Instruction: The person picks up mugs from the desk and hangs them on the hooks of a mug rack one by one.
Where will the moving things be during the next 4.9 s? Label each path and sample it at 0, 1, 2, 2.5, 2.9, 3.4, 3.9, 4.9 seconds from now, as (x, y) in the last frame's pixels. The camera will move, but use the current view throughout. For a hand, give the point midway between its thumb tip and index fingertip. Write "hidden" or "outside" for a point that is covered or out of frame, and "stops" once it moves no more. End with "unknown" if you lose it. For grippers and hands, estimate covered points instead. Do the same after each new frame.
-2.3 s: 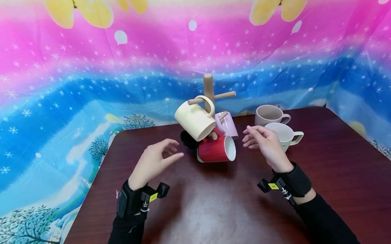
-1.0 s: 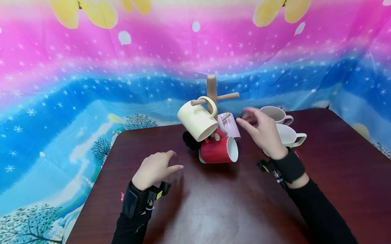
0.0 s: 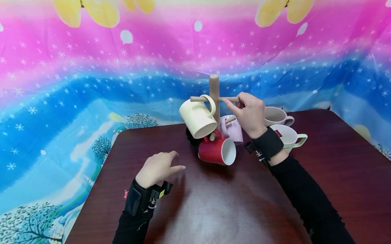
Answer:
pale green ribbed mug: (285, 138) (285, 138) (285, 138) (285, 138) (285, 138) (285, 138) (282, 143) (276, 142)
right hand: (232, 105) (216, 111) (241, 148) (245, 146) (295, 122) (302, 137) (300, 140) (298, 124)

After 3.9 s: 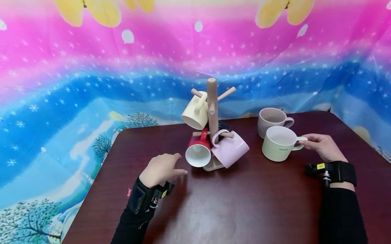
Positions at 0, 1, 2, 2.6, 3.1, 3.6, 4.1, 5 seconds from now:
pale green ribbed mug: (279, 143) (272, 136) (217, 164) (208, 167) (210, 168) (204, 155) (200, 138) (207, 132)
left hand: (184, 167) (182, 165) (180, 161) (202, 149) (208, 155) (197, 143) (192, 128) (198, 126)
right hand: (300, 141) (297, 125) (240, 141) (235, 146) (233, 148) (250, 134) (248, 136) (247, 137)

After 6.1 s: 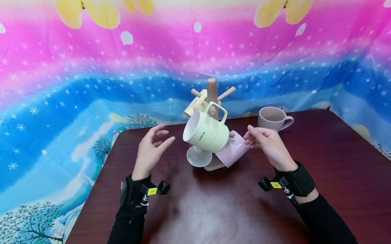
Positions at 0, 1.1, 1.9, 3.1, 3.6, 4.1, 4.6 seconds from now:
wooden mug rack: (213, 114) (213, 114) (215, 115) (217, 120) stops
pale green ribbed mug: (206, 132) (206, 132) (206, 133) (202, 107) stops
left hand: (170, 132) (170, 152) (171, 152) (172, 153) (173, 153) stops
right hand: (247, 134) (237, 98) (229, 97) (222, 102) (221, 103) (236, 124) (249, 124)

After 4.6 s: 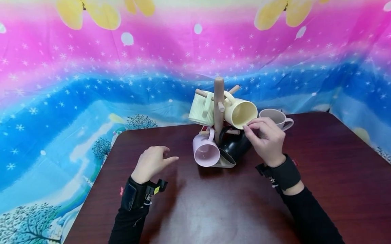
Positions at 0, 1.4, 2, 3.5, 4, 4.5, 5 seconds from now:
taupe mug: (273, 119) (273, 119) (270, 121) (294, 112) (302, 115) hidden (219, 156)
right hand: (249, 126) (292, 120) (290, 120) (321, 105) (329, 102) (298, 114) (255, 134)

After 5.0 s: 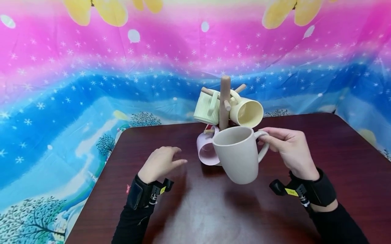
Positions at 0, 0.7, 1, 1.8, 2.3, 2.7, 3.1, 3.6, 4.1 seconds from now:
taupe mug: (236, 155) (221, 159) (217, 158) (216, 143) (212, 128) (213, 127) (214, 127) (214, 128) (217, 127)
left hand: (185, 157) (218, 155) (217, 153) (212, 137) (207, 124) (208, 123) (209, 121) (209, 124) (212, 131)
right hand: (262, 134) (249, 143) (245, 143) (271, 123) (267, 124) (269, 123) (270, 121) (266, 123) (264, 123)

